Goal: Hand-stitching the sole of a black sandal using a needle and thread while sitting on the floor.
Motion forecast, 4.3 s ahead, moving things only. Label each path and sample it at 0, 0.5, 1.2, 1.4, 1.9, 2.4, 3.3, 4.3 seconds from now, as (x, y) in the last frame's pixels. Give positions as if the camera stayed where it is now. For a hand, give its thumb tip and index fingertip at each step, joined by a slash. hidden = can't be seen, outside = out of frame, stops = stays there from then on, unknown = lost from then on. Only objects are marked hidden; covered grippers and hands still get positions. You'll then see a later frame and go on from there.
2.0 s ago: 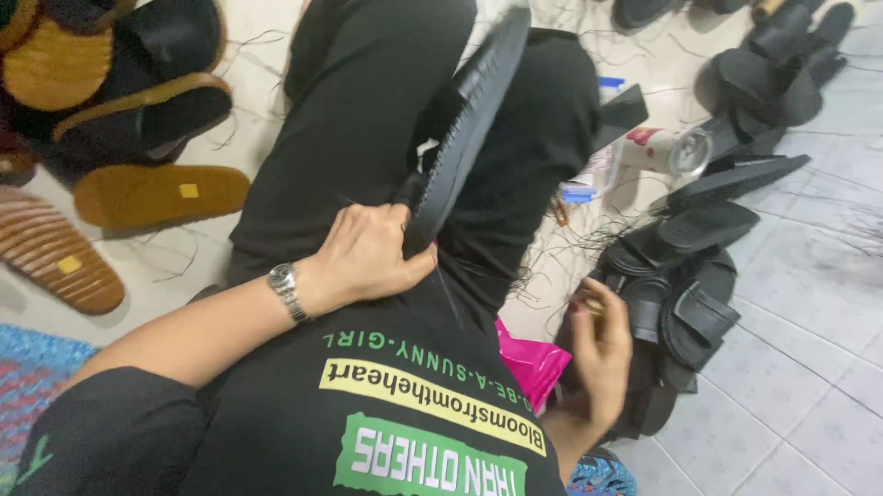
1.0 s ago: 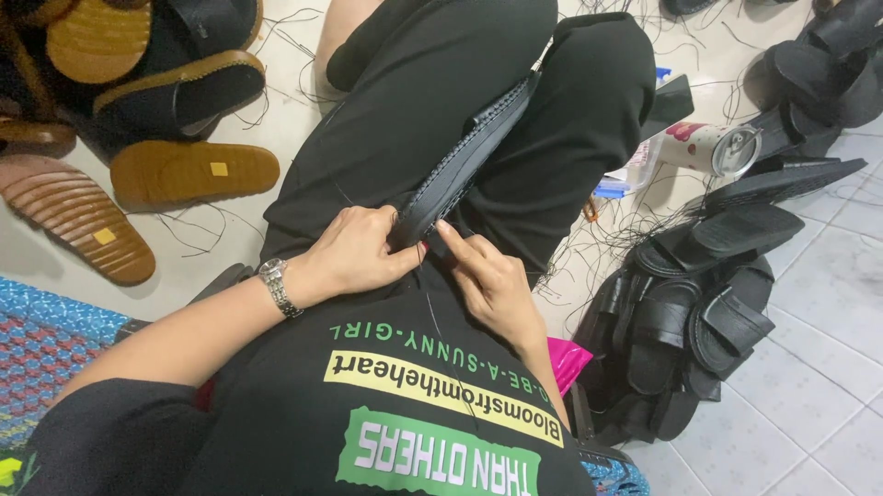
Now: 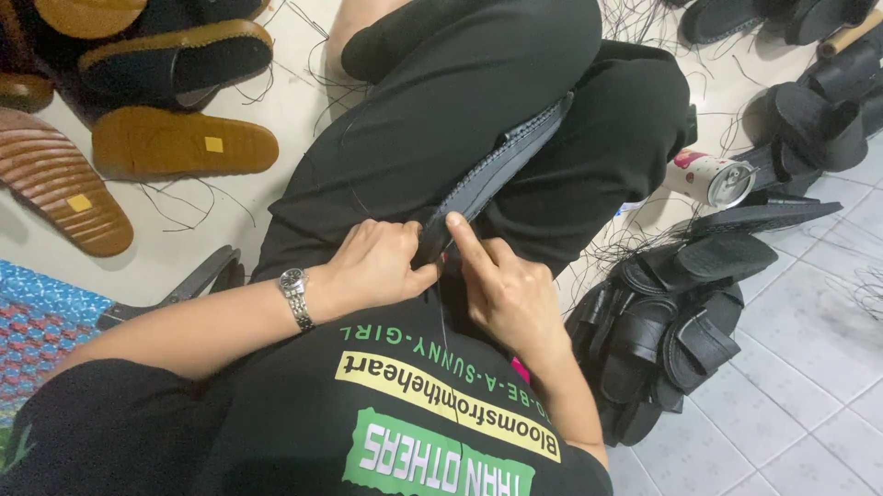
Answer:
wooden-handled stitching awl: hidden hidden (464, 255) (451, 246) (476, 246) (472, 249) hidden (517, 269)
black stitching thread: (441, 303) (439, 292) (424, 262) (420, 252) (407, 225) (425, 227) (448, 265) (482, 253)
left hand: (442, 263)/(406, 248) (436, 265)/(409, 246) (436, 262)/(403, 255) (429, 257)/(398, 251) (369, 227)/(339, 233) (406, 232)/(412, 216) (437, 247)/(412, 239) (456, 270)/(420, 258)
right hand: (474, 262)/(451, 215) (471, 256)/(445, 216) (466, 266)/(468, 214) (454, 255)/(451, 207) (464, 261)/(480, 205) (462, 258)/(473, 207) (491, 297)/(474, 266) (495, 259)/(513, 243)

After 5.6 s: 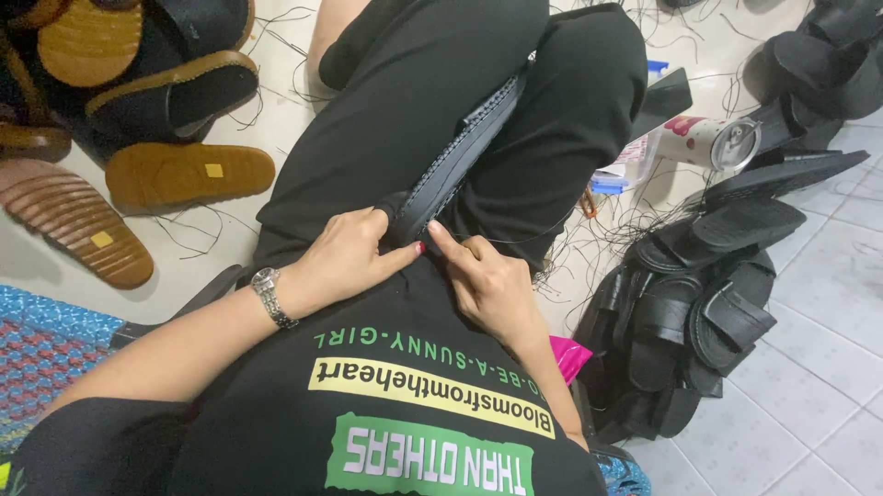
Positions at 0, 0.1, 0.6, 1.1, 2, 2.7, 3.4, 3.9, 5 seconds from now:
black stitching thread: (510, 240) (511, 237) (506, 224) (509, 223) hidden (513, 220) (502, 220) (503, 219) (391, 227)
left hand: (415, 249)/(375, 250) (414, 246)/(372, 251) (406, 239)/(368, 245) (407, 246)/(374, 247) (382, 255)/(367, 209) (403, 243)/(368, 244) (401, 236)/(370, 235) (399, 235)/(357, 246) (359, 237)/(372, 224)
right hand: (456, 260)/(430, 227) (452, 258)/(425, 225) (427, 232)/(408, 196) (429, 245)/(405, 198) (425, 244)/(418, 185) (446, 271)/(434, 232) (442, 257)/(416, 223) (426, 242)/(414, 214) (429, 246)/(425, 187)

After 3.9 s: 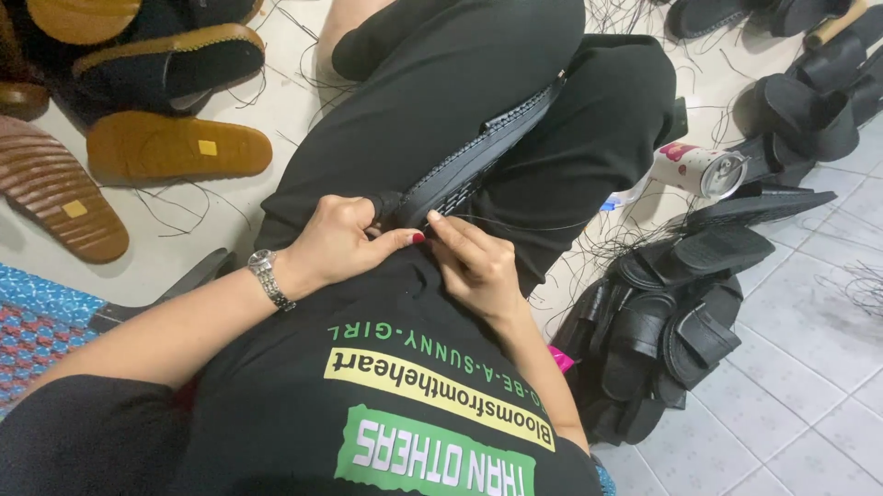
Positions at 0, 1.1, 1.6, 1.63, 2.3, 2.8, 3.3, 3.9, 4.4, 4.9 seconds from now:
black slide sandal: (475, 157) (487, 159) (485, 160) (485, 160) (486, 168) (486, 161) (480, 165) (476, 168) (491, 154) (533, 178)
wooden-handled stitching awl: hidden (450, 235) (446, 237) (441, 237) (498, 271) (515, 276) (500, 278) (511, 276) (517, 306) (583, 293)
black stitching thread: (517, 226) (412, 226) (513, 220) (512, 220) (463, 241) (465, 244) (465, 246) (459, 249) (464, 263) hidden
left hand: (412, 233)/(368, 241) (380, 233)/(393, 221) (401, 237)/(393, 231) (412, 241)/(395, 227) (424, 234)/(394, 193) (428, 238)/(400, 185) (435, 243)/(403, 208) (436, 237)/(405, 206) (437, 227)/(398, 227) (382, 242)/(377, 247)
right hand: (438, 242)/(431, 214) (443, 247)/(447, 188) (436, 245)/(444, 217) (437, 245)/(441, 219) (473, 267)/(483, 249) (475, 276)/(479, 274) (486, 274)/(487, 274) (480, 268)/(478, 262) (488, 300)/(483, 303) (645, 262)/(625, 221)

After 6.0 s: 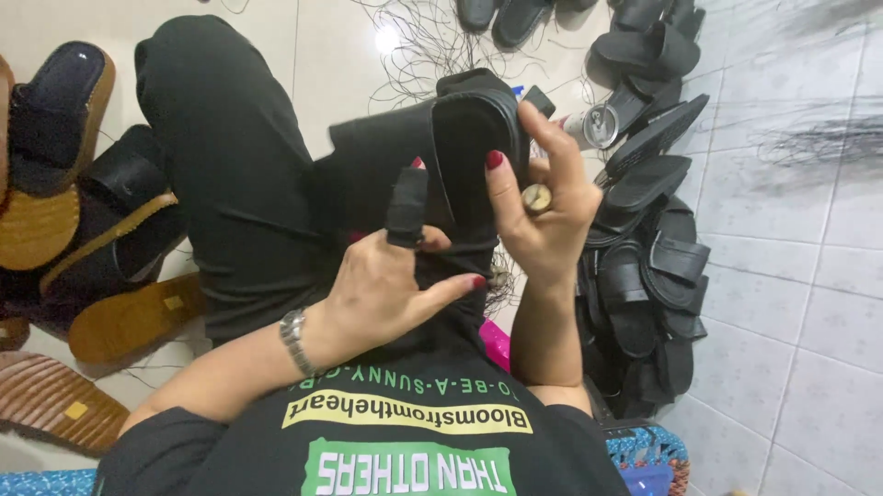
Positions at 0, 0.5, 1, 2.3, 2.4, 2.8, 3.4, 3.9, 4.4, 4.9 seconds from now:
black slide sandal: (421, 163) (424, 173) (437, 190) (430, 168) (430, 168) (430, 168) (457, 196) stops
wooden-handled stitching awl: (535, 198) (468, 170) (474, 220) (525, 265) (488, 283) (464, 307) (497, 249) (511, 253) (492, 248) (477, 236)
black stitching thread: hidden hidden (395, 241) (405, 214) (406, 211) (408, 216) (427, 239) stops
left hand: (469, 280)/(435, 236) (375, 212)/(394, 211) (114, 127)/(110, 155) (447, 327)/(450, 201) (461, 349)/(470, 226) (435, 337)/(470, 239) (444, 211)/(425, 183) (465, 201)/(450, 167) (460, 208)/(441, 167) (457, 204)/(442, 165)
right hand: (498, 158)/(528, 111) (437, 159)/(455, 120) (431, 229)/(488, 154) (484, 243)/(489, 238) (444, 258)/(450, 248) (431, 292)/(431, 290) (502, 261)/(473, 230) (505, 262)/(482, 223) (501, 265)/(487, 225) (487, 251)/(474, 224)

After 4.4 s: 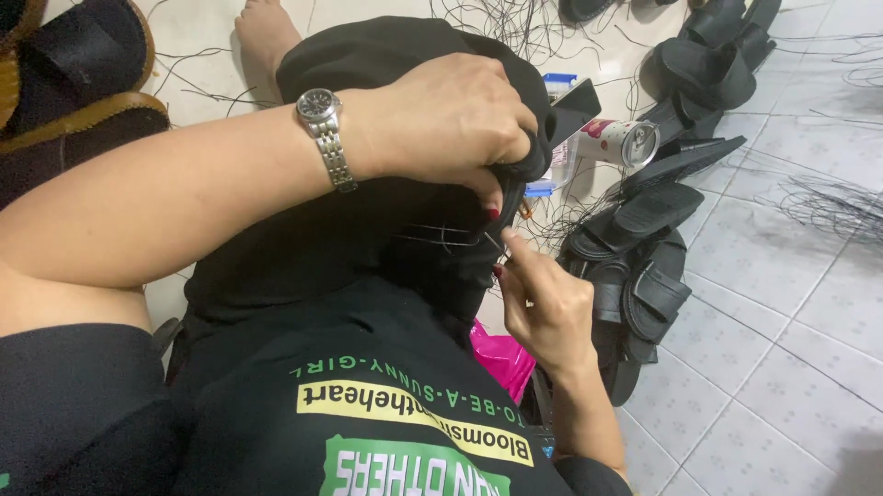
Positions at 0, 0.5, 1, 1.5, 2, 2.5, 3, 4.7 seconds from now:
black slide sandal: (491, 207) (495, 205) (493, 192) (493, 192) (487, 186) (484, 194) (476, 186) (476, 186)
wooden-handled stitching awl: (508, 254) (494, 238) (493, 241) (497, 259) (527, 287) (541, 272) (734, 320) (523, 253)
black stitching thread: (441, 236) (441, 236) (442, 223) (456, 246) (479, 258) (477, 260) (409, 200) (405, 211)
left hand: (483, 205)/(473, 156) (480, 200)/(473, 153) (428, 273)/(431, 263) (439, 255)/(448, 243) (459, 241)/(473, 195) (441, 254)/(428, 232) outside (314, 78)/(249, 71)
right hand: (512, 271)/(509, 231) (500, 255)/(495, 226) (495, 256)/(504, 229) (518, 279)/(489, 254) (483, 292)/(491, 289) (515, 267)/(506, 271) (803, 332)/(784, 330) (518, 258)/(498, 223)

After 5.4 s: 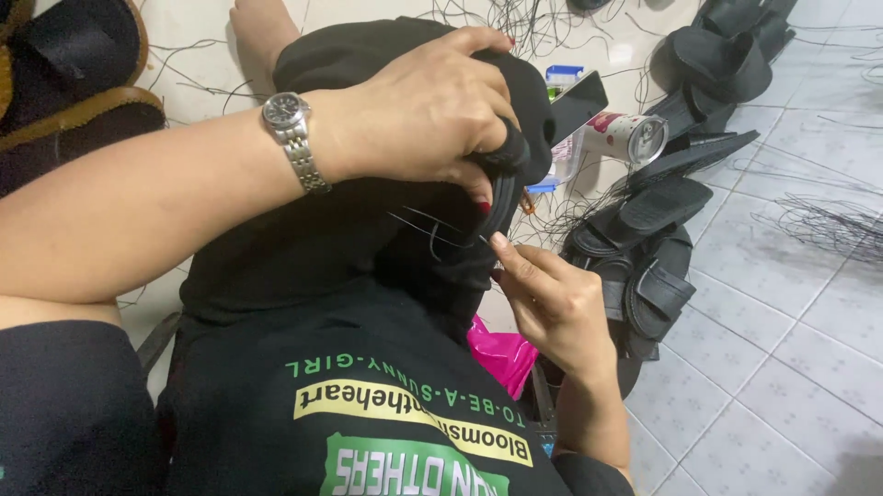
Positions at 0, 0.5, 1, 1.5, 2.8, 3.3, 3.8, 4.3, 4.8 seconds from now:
black slide sandal: (486, 207) (487, 208) (480, 197) (478, 204) (484, 193) (484, 193) (462, 186) (477, 193) (471, 189)
wooden-handled stitching awl: (502, 255) (487, 242) (485, 246) (554, 310) (502, 301) (592, 203) (506, 224) (496, 274) hidden
black stitching thread: (428, 229) (428, 229) (441, 219) (506, 272) (426, 230) (419, 171) (375, 152) (453, 232) (436, 195)
left hand: (474, 196)/(465, 154) (480, 195)/(473, 149) (425, 285)/(462, 260) (441, 258)/(441, 245) (390, 221)/(411, 170) (380, 299)/(357, 292) (408, 242)/(385, 247) (452, 191)/(459, 224) (389, 227)/(406, 251)
right hand: (506, 278)/(496, 239) (498, 264)/(494, 235) (498, 271)/(502, 242) (563, 337)/(540, 278) (513, 250)/(523, 259) (585, 181)/(619, 121) (460, 205)/(506, 141) (466, 247)/(463, 256) (427, 363)/(407, 340)

